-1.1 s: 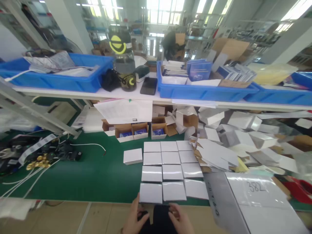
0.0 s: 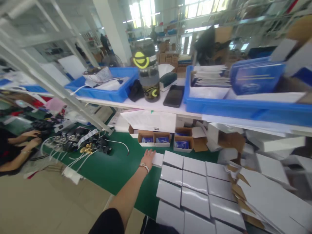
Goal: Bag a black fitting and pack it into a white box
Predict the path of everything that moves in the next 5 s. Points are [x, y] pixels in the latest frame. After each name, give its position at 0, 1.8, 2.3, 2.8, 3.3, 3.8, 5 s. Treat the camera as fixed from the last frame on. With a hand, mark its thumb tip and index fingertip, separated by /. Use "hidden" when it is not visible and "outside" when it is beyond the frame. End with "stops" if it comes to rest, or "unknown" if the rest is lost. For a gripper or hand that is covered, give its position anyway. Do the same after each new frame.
black valve fitting with white cable: hidden [120, 152] [107, 170] [129, 232] outside outside outside
left hand: [154, 165]/[156, 151] [123, 154]/[122, 152] [101, 158]/[107, 164] [119, 193]/outside [130, 214]/[144, 198] outside/[165, 222] outside

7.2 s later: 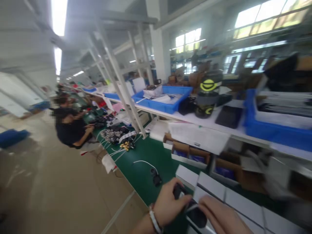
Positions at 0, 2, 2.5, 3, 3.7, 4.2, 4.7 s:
black valve fitting with white cable: [189, 205] hidden hidden hidden outside outside outside
clear bubble wrap bag: hidden hidden [161, 128] [177, 189] [222, 227] outside outside
left hand: [193, 200]/[186, 191] [158, 130]/[159, 131] [158, 130]/[157, 131] [199, 213]/[201, 218] outside outside outside

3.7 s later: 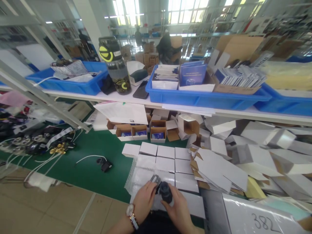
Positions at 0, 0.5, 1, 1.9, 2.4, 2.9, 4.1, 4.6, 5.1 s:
black valve fitting with white cable: [164, 191] [158, 184] [151, 177] [152, 176] [144, 175] [127, 162] [149, 190] [153, 189] [155, 188]
clear bubble wrap bag: [143, 177] [151, 193] [159, 190] [154, 177] [147, 174] [127, 162] [149, 190] [153, 189] [155, 188]
white cardboard box with folding lid: [124, 133] [124, 133] [124, 133] [124, 133] [124, 133] [124, 133] hidden [158, 187] [156, 189]
left hand: [153, 189]/[159, 187] [175, 209]/[181, 207] [150, 196]/[156, 196] [150, 181]/[152, 184] [148, 183]/[148, 170] [127, 155]/[129, 157] unknown

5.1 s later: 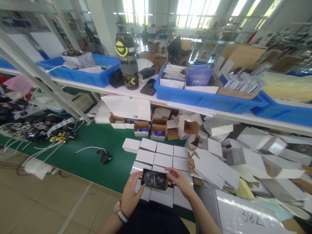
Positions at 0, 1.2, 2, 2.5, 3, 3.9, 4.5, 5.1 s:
black valve fitting with white cable: [104, 156] [104, 156] [104, 156] [104, 156] [104, 156] [109, 157] [117, 165] [130, 177]
white cardboard box with folding lid: [155, 181] [155, 180] [155, 178] [151, 181] [139, 175] [127, 153] stops
left hand: [142, 183]/[144, 175] [140, 182]/[147, 184] [150, 189]/[157, 171] [151, 190]/[154, 171] [115, 165]/[116, 157] [106, 150]/[106, 154] [108, 158]/[113, 153] [131, 188]/[136, 159]
right hand: [167, 174]/[166, 170] [158, 195]/[154, 178] [157, 187]/[152, 175] unknown

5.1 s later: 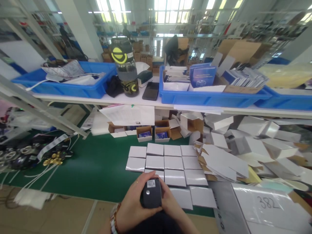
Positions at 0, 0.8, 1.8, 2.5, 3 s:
black valve fitting with white cable: [152, 194] [148, 185] [117, 168] [111, 158] [114, 153]
left hand: [158, 207]/[155, 174] [151, 183]/[145, 159] [118, 166]/[116, 160] [105, 150]/[112, 155] [110, 145]/[113, 151]
right hand: [148, 201]/[149, 178] [147, 197]/[149, 188] [124, 173]/[124, 181] [116, 159]/[117, 164] [120, 156]/[119, 160]

